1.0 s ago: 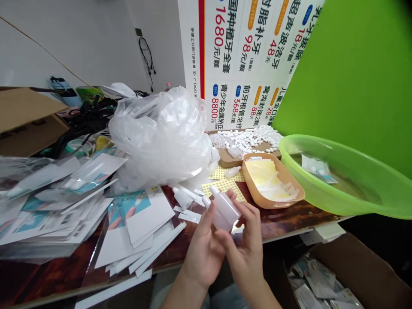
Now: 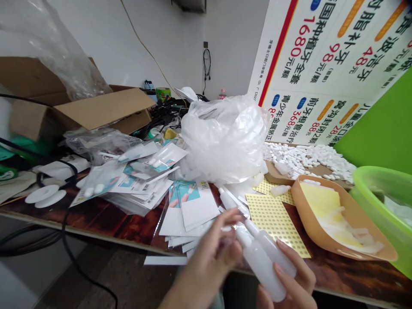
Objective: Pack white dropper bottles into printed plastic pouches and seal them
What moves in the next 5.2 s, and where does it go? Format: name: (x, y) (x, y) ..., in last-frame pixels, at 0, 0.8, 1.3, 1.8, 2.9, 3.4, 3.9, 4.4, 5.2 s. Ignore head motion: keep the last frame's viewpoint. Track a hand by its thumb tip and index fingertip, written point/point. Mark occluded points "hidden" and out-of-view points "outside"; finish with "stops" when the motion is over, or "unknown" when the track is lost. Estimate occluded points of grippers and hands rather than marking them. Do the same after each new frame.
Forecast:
pair of white dropper bottles: (266, 260) (277, 236) (247, 238) (218, 238) (257, 231) (240, 217) (229, 211) (231, 215) (116, 165)
printed plastic pouch: (197, 203) (186, 200) (192, 189) (161, 179) (252, 206) (234, 203) (230, 203) (234, 207) (125, 156)
left hand: (236, 237)/(233, 215) (183, 202)/(170, 204) (191, 190)/(190, 187) (171, 196)/(166, 180) (249, 204)/(240, 192) (221, 189)/(217, 189) (232, 209)/(235, 197) (237, 216)/(233, 201) (149, 165)/(157, 160)
right hand: (259, 272)/(271, 266) (276, 253)/(283, 240) (256, 254)/(255, 239) (228, 246)/(225, 236) (263, 245)/(270, 232) unknown

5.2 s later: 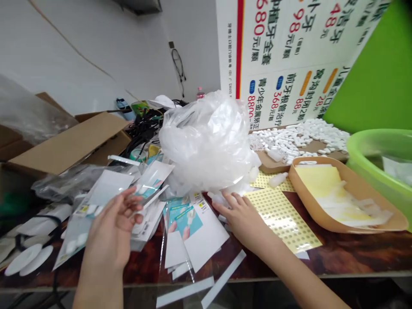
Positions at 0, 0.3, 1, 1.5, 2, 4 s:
white dropper bottle: hidden (252, 208) (322, 223) (236, 210) (274, 213) (266, 230)
white dropper bottle: (277, 179) (277, 179) (277, 197) (234, 216) (265, 218) (257, 245)
printed plastic pouch: (198, 230) (198, 230) (198, 230) (198, 230) (205, 227) (261, 229)
left hand: (128, 200)/(135, 192) (216, 206)/(218, 208) (284, 191)/(279, 187) (231, 220)/(233, 213) (201, 247)/(182, 229) (237, 227)/(237, 217)
right hand: (232, 215)/(216, 205) (253, 214)/(246, 202) (309, 227)/(315, 212) (239, 230)/(233, 211) (268, 231)/(270, 215) unknown

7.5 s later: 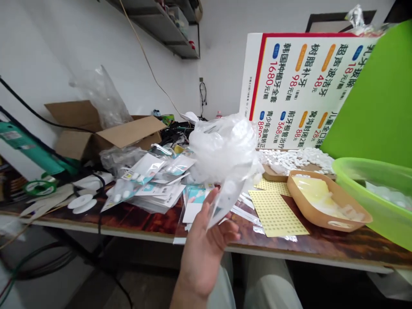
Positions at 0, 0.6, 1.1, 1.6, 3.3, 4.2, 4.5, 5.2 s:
white dropper bottle: (229, 196) (198, 190) (159, 162) hidden hidden hidden hidden hidden
white dropper bottle: (223, 202) (194, 190) (157, 165) hidden hidden hidden hidden hidden
printed plastic pouch: (227, 196) (189, 194) (149, 165) (156, 152) hidden (175, 146) stops
pair of white dropper bottles: hidden hidden hidden hidden (278, 163) (251, 180) (254, 190) hidden
printed plastic pouch: (196, 204) (196, 204) (196, 204) (196, 204) (196, 204) (200, 207) (199, 202) (231, 186)
left hand: (208, 197)/(217, 188) (196, 190)/(182, 182) (156, 166)/(137, 154) (175, 137)/(175, 139) (273, 168)/(269, 170) (196, 200)/(189, 201) (197, 188)/(196, 192) (236, 177)/(229, 175)

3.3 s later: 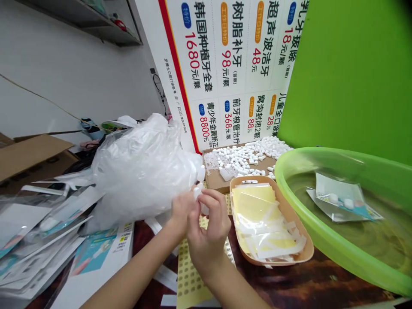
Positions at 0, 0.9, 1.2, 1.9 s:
pair of white dropper bottles: (198, 194) (159, 231) (145, 263) hidden
printed plastic pouch: (100, 262) (97, 275) (73, 282) (136, 234)
left hand: (204, 194)/(202, 196) (78, 284)/(69, 286) (55, 279)/(72, 274) (128, 237)/(131, 227)
right hand: (202, 205)/(196, 198) (155, 244)/(158, 234) (140, 277)/(144, 262) unknown

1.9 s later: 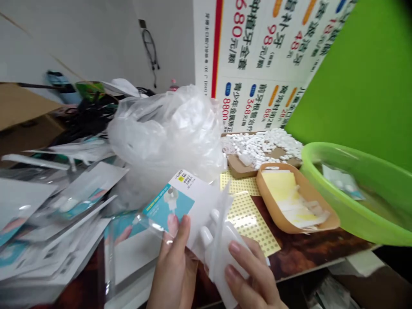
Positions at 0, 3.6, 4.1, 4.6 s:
pair of white dropper bottles: hidden hidden outside (20, 209)
printed plastic pouch: (190, 210) hidden outside (45, 176)

